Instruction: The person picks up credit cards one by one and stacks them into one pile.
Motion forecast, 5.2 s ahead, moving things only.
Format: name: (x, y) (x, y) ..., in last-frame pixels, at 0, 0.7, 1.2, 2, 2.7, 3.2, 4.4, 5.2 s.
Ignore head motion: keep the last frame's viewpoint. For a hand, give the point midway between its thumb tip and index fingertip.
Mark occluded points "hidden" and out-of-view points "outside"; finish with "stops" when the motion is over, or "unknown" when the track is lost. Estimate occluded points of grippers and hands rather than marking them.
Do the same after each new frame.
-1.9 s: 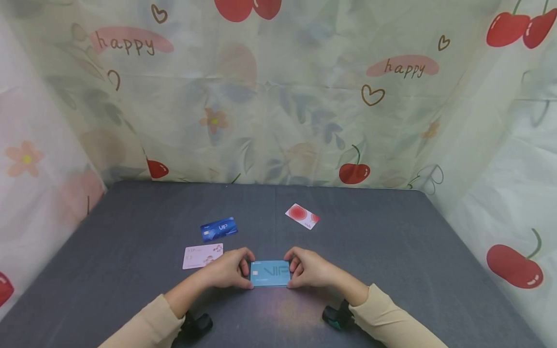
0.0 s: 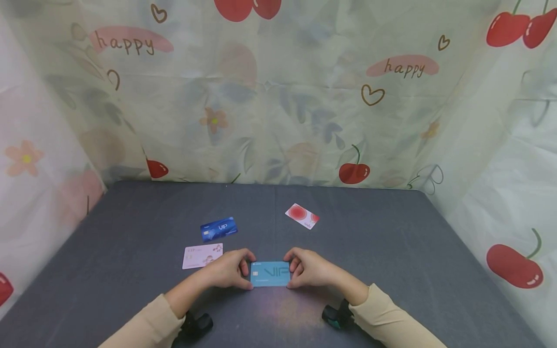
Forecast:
left hand: (255, 270) (254, 267) (256, 253) (270, 230) (282, 217) (289, 213) stops

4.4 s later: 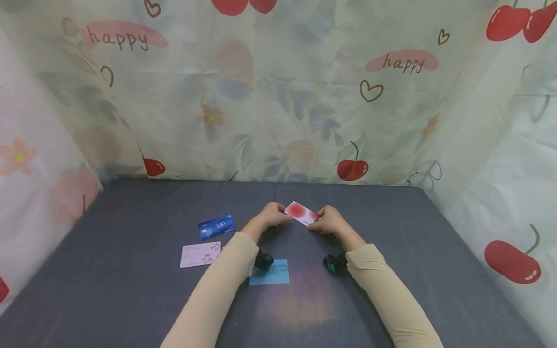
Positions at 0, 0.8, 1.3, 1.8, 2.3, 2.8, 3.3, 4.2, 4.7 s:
white card with red circles: (301, 214) (302, 215) (302, 212) (301, 210) (301, 209) (299, 210) (297, 212) (292, 216) (288, 218)
left hand: (288, 212) (289, 211) (290, 208) (289, 206) (287, 206) (286, 207) (285, 206) (277, 212) (273, 214)

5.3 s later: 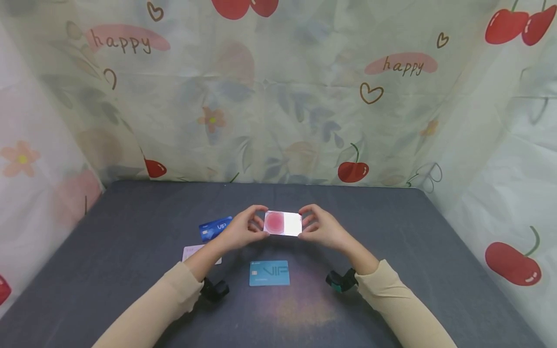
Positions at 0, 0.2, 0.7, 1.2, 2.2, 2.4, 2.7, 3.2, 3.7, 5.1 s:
white card with red circles: (283, 223) (281, 226) (277, 234) (273, 240) (270, 248) (270, 249) (269, 252) (269, 256) (269, 259) (268, 266)
left hand: (268, 221) (266, 224) (262, 231) (258, 238) (256, 245) (255, 247) (253, 249) (253, 253) (253, 256) (253, 263)
right hand: (298, 223) (297, 225) (293, 232) (290, 238) (287, 245) (286, 246) (285, 248) (285, 252) (285, 256) (284, 264)

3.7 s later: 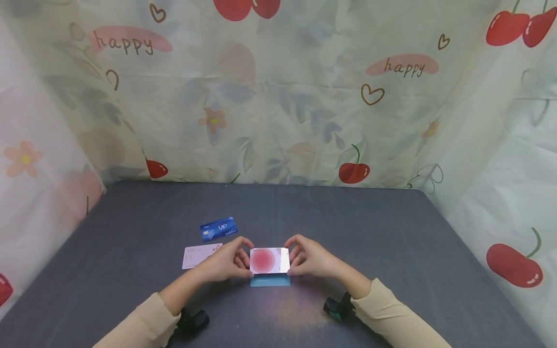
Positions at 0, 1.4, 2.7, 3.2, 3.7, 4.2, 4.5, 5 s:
white card with red circles: (270, 260) (268, 267) (270, 272) stops
left hand: (254, 257) (254, 264) (255, 268) (255, 268) unknown
right hand: (286, 257) (285, 264) (287, 268) stops

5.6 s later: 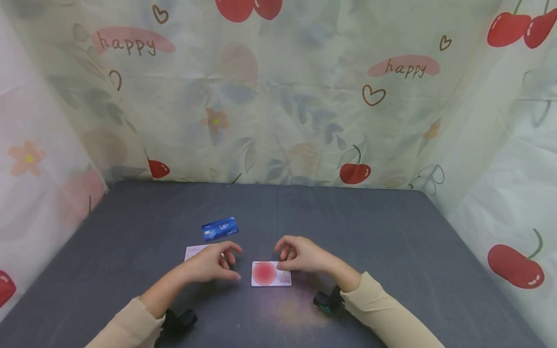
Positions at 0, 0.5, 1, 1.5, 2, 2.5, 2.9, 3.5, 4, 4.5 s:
pale pink illustrated card: (197, 251) (197, 251) (197, 251) (197, 251) (197, 251) (205, 255) (204, 255) (208, 251) (213, 246) (220, 243)
left hand: (242, 261) (225, 255) (206, 254) (192, 254) (192, 254) (193, 254) (192, 254) (196, 252) (201, 245) (208, 241)
right hand: (278, 257) (261, 252) (239, 252) (225, 253) (224, 250) (224, 251) (224, 251) (227, 250) (233, 244) (239, 240)

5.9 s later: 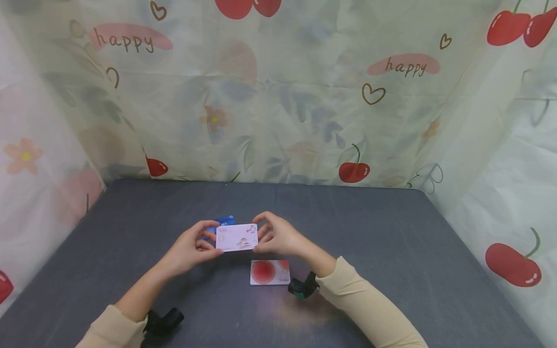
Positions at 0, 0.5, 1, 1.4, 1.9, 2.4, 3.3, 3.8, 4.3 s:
pale pink illustrated card: (237, 238) (243, 239) (252, 240) (256, 242) (261, 247) (264, 249) (267, 257) (268, 261) (268, 265)
left hand: (223, 235) (229, 236) (236, 238) (241, 239) (245, 243) (248, 246) (251, 253) (252, 257) (252, 261)
right hand: (255, 234) (262, 235) (270, 237) (275, 239) (278, 244) (281, 246) (283, 254) (284, 258) (285, 261)

